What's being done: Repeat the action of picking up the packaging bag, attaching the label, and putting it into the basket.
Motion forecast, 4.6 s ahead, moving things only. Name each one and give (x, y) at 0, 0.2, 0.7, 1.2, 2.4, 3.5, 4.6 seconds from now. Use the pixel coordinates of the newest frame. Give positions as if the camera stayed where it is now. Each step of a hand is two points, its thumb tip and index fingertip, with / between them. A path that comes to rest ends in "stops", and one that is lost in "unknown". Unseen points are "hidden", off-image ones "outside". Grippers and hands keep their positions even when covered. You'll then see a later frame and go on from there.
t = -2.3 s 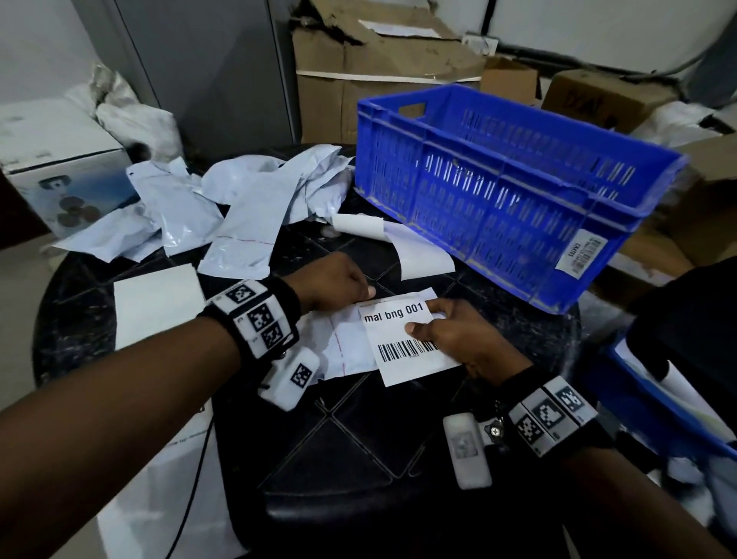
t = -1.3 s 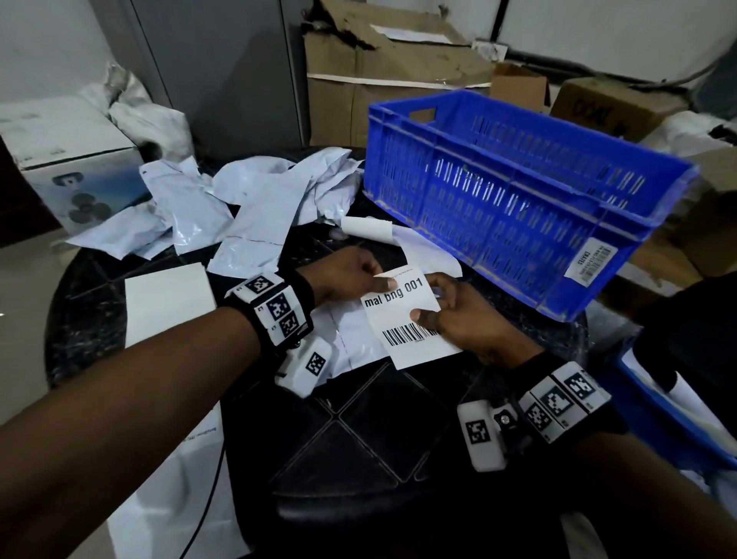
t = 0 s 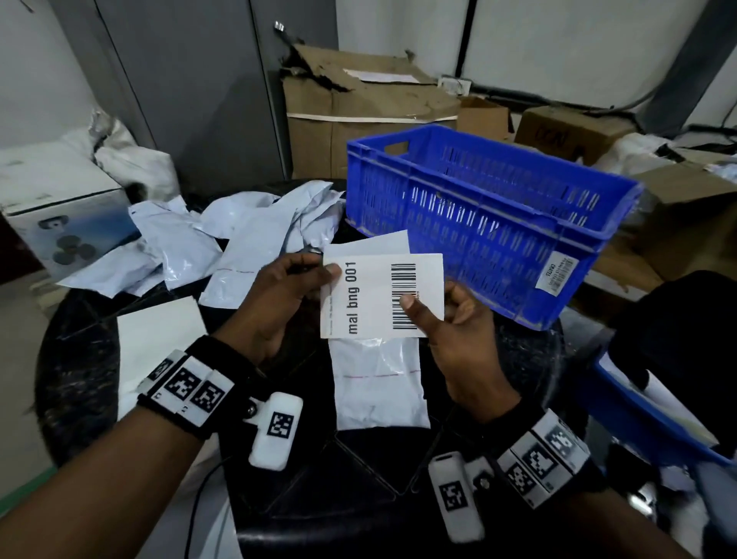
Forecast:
white barcode label: (382, 296) (373, 301) (360, 325) (346, 341) (348, 286) (349, 292) (346, 294)
white plastic packaging bag: (375, 357) (372, 361) (372, 389) (376, 400) (398, 321) (396, 315) (393, 312)
left hand: (338, 271)/(326, 260) (338, 239)/(338, 253) (329, 292)/(335, 290) (383, 297)/(375, 295) (341, 237)/(343, 219) (342, 262)/(344, 235) (333, 278)/(331, 245)
right hand: (404, 300)/(412, 288) (403, 297)/(410, 290) (394, 314)/(397, 311) (370, 323)/(381, 281) (383, 292)/(405, 194) (393, 287)/(384, 252) (384, 283)/(384, 258)

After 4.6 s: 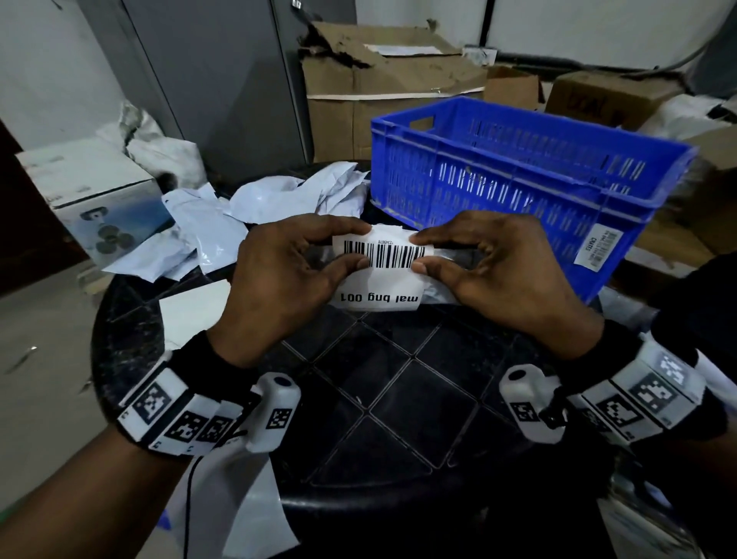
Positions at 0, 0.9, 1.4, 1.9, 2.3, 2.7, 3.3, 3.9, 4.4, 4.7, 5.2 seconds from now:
white barcode label: (380, 271) (379, 280) (382, 317) (399, 329) (407, 336) (399, 336) (426, 372) (419, 390) (416, 375) (412, 371) (391, 374)
white plastic packaging bag: (428, 288) (432, 297) (447, 329) (459, 335) (465, 344) (462, 350) (462, 380) (454, 401) (451, 385) (450, 384) (449, 361)
left hand: (367, 255)/(364, 222) (385, 252)/(381, 239) (377, 269)/(373, 260) (368, 280)/(365, 277) (392, 280)/(388, 283) (385, 276)/(383, 276) (444, 405)/(429, 327) (421, 383)/(431, 340) (414, 413)/(401, 335) (399, 432)/(399, 332) (399, 313)/(412, 300)
right hand: (418, 259)/(417, 234) (408, 255)/(404, 236) (407, 282)/(409, 266) (423, 284)/(425, 280) (396, 287)/(401, 294) (424, 292)/(427, 301) (430, 338)/(437, 342) (422, 360)/(413, 329) (457, 448)/(446, 357) (436, 425)/(426, 357) (454, 342)/(439, 323)

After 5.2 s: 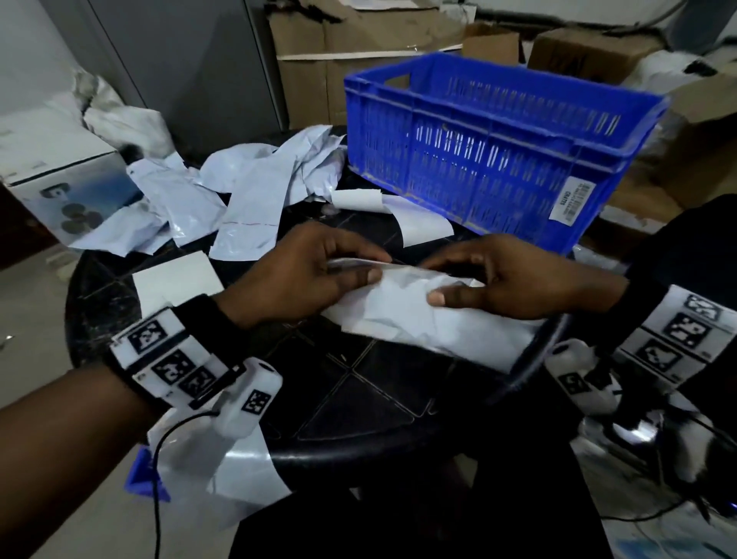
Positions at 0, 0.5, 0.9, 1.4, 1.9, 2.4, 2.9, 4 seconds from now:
white barcode label: (371, 330) (376, 384) (371, 392) (373, 403) (370, 407) (363, 393) (385, 308) (393, 185)
white plastic packaging bag: (426, 313) (425, 339) (421, 343) (436, 363) (431, 360) (416, 354) (414, 311) (419, 222)
left hand: (376, 269)/(389, 256) (362, 285)/(370, 268) (351, 289)/(358, 271) (366, 300)/(373, 285) (369, 305)/(377, 295) (359, 310)/(366, 291) (342, 259)/(338, 248) (354, 133)/(324, 98)
right hand: (430, 295)/(416, 278) (438, 290)/(427, 279) (439, 262)/(431, 272) (453, 311)/(429, 307) (418, 310)/(418, 309) (430, 329)/(423, 319) (448, 336)/(437, 319) (456, 220)/(444, 201)

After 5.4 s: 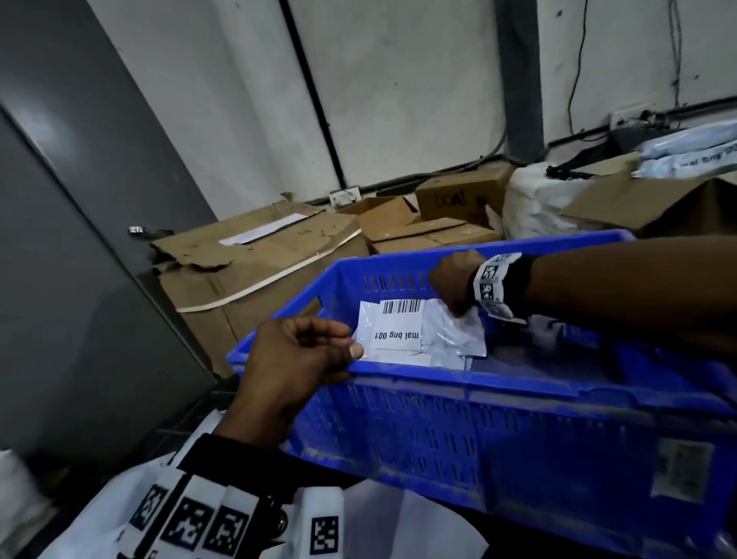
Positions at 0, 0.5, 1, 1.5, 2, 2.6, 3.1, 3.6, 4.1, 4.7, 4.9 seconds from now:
white barcode label: (398, 325) (401, 341) hidden hidden hidden hidden hidden hidden hidden hidden hidden
curled backing paper: (409, 521) (409, 521) (409, 521) outside outside outside outside outside stops
left hand: (356, 351)/(346, 338) (356, 363)/(346, 352) (66, 503)/(52, 474) outside outside outside outside outside unknown
right hand: (460, 315)/(450, 306) (431, 333)/(420, 319) (285, 340)/(278, 302) outside outside outside outside outside outside unknown

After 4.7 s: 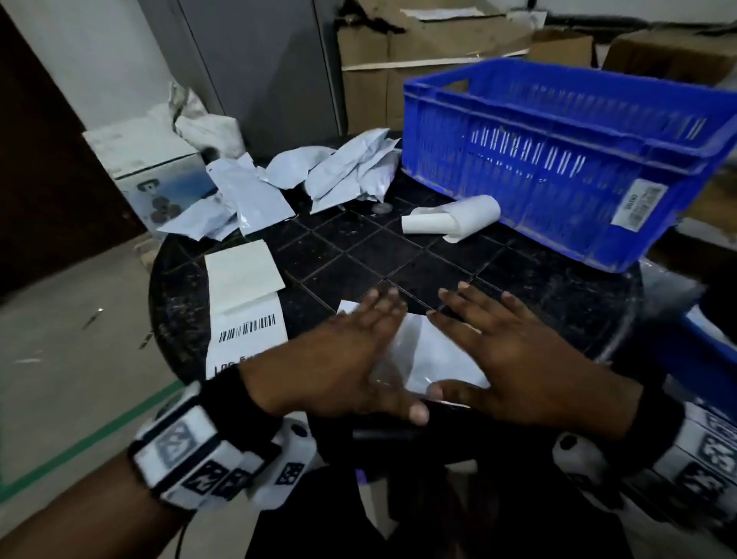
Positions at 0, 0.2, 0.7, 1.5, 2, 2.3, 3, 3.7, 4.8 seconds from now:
long white plastic packaging bag: (420, 355) (436, 351) (447, 349) (427, 359) stops
strip of label paper: (245, 311) (245, 311) (245, 311) (246, 367) (237, 362) (245, 371) (239, 379) (259, 343) (259, 304)
white barcode label: (248, 343) (248, 343) (248, 343) (248, 343) (239, 330) (254, 328) (231, 320) (246, 312) (296, 225)
left hand: (420, 411)/(406, 304) (436, 417)/(410, 318) (465, 420)/(433, 327) (239, 379)/(238, 321) (256, 374)/(260, 336) (268, 343)/(270, 339) (187, 282)/(189, 309) (221, 269)/(226, 291) (236, 173)/(244, 185)
right hand: (437, 387)/(436, 325) (499, 394)/(448, 339) (449, 385)/(441, 315) (280, 391)/(285, 346) (271, 365)/(275, 307) (272, 349)/(281, 282) (297, 356)/(275, 302) (271, 343)/(288, 300) (324, 282)/(328, 284)

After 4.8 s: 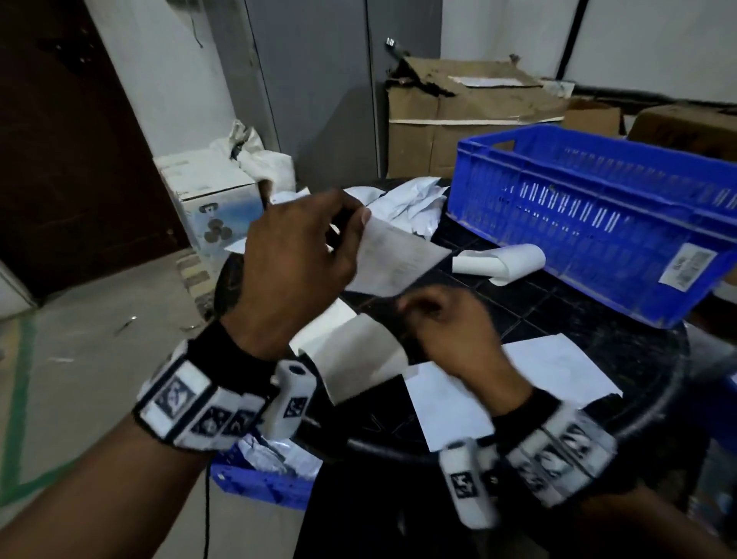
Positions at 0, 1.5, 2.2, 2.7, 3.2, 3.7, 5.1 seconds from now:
long white plastic packaging bag: (524, 378) (524, 378) (524, 378) (524, 378) (524, 378) (524, 378) (536, 390)
white barcode label: (389, 256) (535, 264) (539, 320) (533, 338) (522, 359) (508, 360) (555, 367)
left hand: (361, 210)/(360, 220) (497, 253)/(495, 253) (523, 264)/(519, 268) (503, 288)/(496, 296) (481, 309)/(477, 310) (466, 315)/(466, 318) (513, 435)/(492, 312)
right hand: (399, 309)/(399, 311) (586, 288)/(573, 306) (582, 339)/(576, 340) (575, 374)/(566, 374) (563, 389)/(555, 384) (543, 389)/(545, 393) (591, 371)/(602, 384)

